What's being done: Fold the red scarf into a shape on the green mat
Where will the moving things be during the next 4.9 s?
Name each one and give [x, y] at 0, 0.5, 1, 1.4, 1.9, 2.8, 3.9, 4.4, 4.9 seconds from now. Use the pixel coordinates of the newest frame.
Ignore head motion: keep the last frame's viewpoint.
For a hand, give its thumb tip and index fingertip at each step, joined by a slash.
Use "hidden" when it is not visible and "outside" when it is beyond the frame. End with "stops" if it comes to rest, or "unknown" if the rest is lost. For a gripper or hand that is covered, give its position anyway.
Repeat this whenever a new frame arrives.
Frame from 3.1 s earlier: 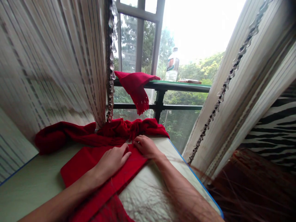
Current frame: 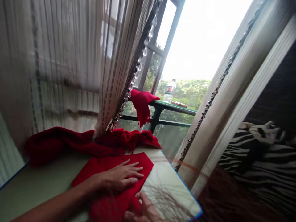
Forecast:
flat folded red scarf: [116, 191] [112, 199] [116, 188] [109, 178] [118, 187] [116, 195] [118, 187] stops
left hand: [137, 184]/[146, 177] [137, 183]/[146, 176] [137, 177]/[144, 169] [138, 203]/[145, 182] [97, 156]/[91, 161] [108, 174]/[115, 166] [85, 154]/[86, 159] [87, 156]/[83, 165] [103, 172]/[105, 174]

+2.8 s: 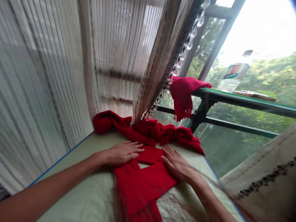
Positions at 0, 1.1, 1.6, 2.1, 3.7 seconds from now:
flat folded red scarf: [142, 178] [145, 171] [145, 171] [147, 172] [146, 174]
left hand: [138, 155]/[145, 151] [123, 132]/[123, 137] [124, 134]/[121, 140] [133, 152]/[135, 154] [138, 157]/[140, 158]
right hand: [162, 157]/[163, 148] [178, 147]/[174, 148] unknown

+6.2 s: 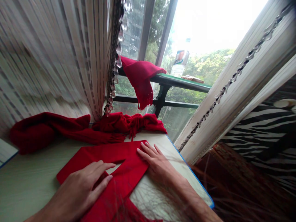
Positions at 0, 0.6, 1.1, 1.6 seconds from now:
flat folded red scarf: [116, 179] [109, 173] stops
left hand: [110, 177]/[117, 167] [116, 204]/[132, 184] [116, 207]/[133, 186] [118, 205]/[134, 185]
right hand: [149, 165]/[137, 150] [145, 161]/[140, 144] [149, 153]/[143, 140] [144, 147]/[140, 137]

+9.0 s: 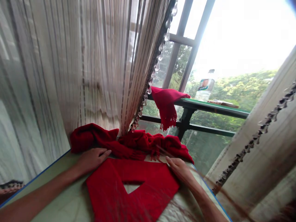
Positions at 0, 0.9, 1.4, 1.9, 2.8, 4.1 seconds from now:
flat folded red scarf: [132, 195] [131, 195] [132, 193] [132, 195] [135, 190] [130, 190]
left hand: [111, 151]/[109, 157] [114, 157]/[107, 159] [114, 150]/[113, 158] [115, 151]/[110, 162] [161, 162]/[162, 164] [164, 163]/[162, 164]
right hand: [166, 157]/[174, 167] [163, 168]/[170, 169] [165, 158]/[167, 166] [167, 155]/[170, 168] [167, 164]/[164, 164] [167, 162]/[165, 164]

